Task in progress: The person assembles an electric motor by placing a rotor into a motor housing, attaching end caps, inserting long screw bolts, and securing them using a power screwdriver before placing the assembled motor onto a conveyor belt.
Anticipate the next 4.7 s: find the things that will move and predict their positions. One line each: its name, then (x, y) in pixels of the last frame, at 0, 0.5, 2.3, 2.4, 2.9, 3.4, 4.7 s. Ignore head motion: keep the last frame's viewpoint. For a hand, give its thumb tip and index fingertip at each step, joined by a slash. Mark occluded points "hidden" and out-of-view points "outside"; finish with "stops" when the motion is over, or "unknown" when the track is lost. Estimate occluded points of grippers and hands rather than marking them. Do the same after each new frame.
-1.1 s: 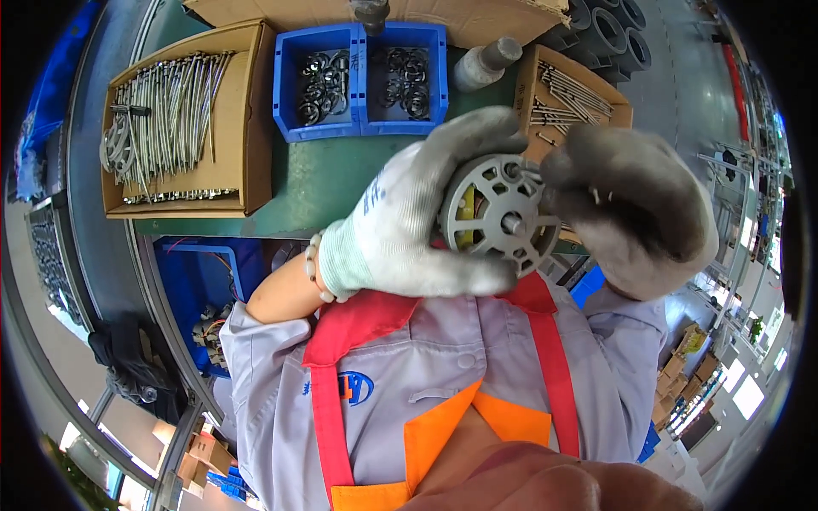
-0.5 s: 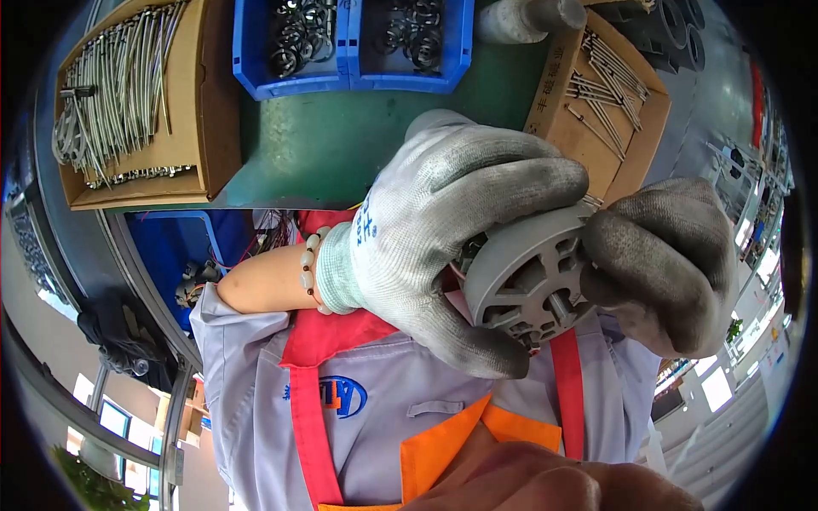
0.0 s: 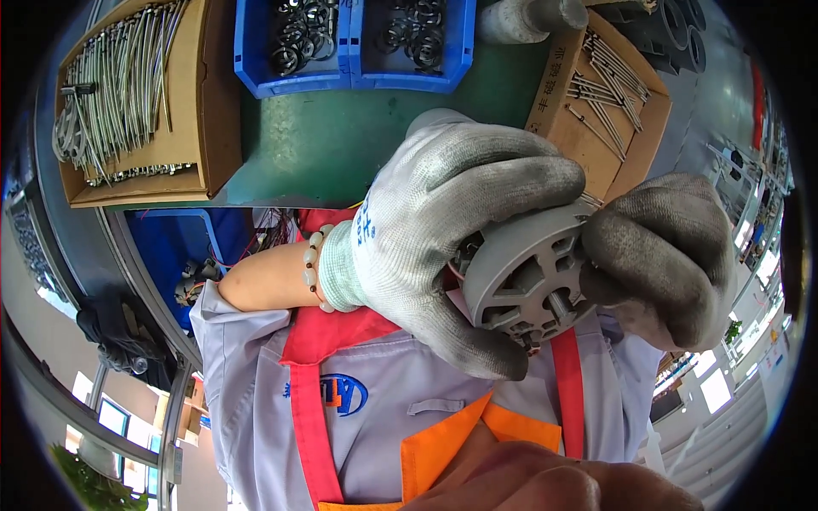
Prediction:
electric motor with silver end cap: (530, 275) (529, 258) (529, 234) (534, 243) (541, 278) hidden (568, 292)
black pneumatic power screwdriver: outside outside (758, 284) hidden hidden (190, 402) hidden
left hand: (467, 376)/(560, 164) (469, 318)/(503, 132) (460, 196)/(528, 120) (462, 209)/(525, 123) (454, 228)/(466, 94) (377, 119)/(387, 77) (405, 200)/(433, 141)
right hand: (586, 293)/(604, 228) (548, 254)/(583, 201) unknown

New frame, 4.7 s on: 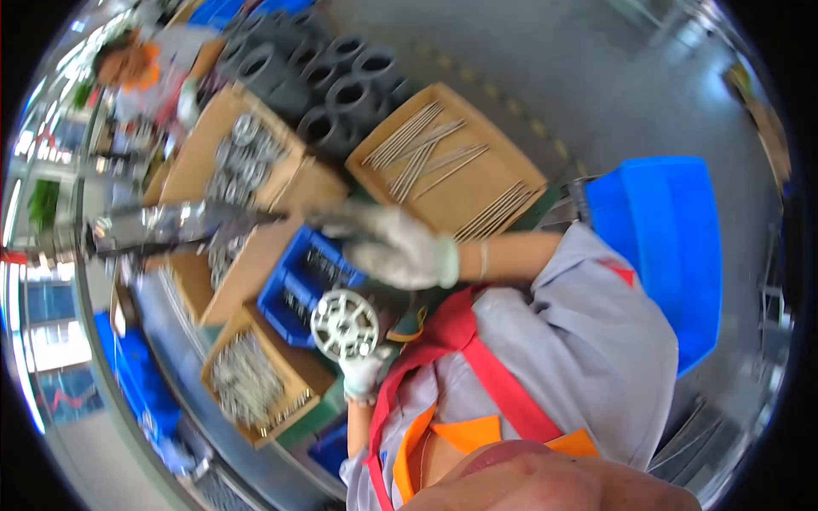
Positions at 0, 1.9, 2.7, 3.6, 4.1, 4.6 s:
electric motor with silver end cap: (345, 324) (257, 470) (232, 445) stops
left hand: (385, 338)/(364, 308) (258, 445)/(249, 449) (255, 457)/(251, 455) (299, 479)/(292, 483) (319, 372)/(315, 366) (361, 338)/(362, 329)
right hand: (348, 259)/(322, 219) (295, 208)/(301, 196) (280, 267)/(281, 249) (504, 166)/(498, 128) (589, 170)/(599, 139) (607, 199)/(619, 172)

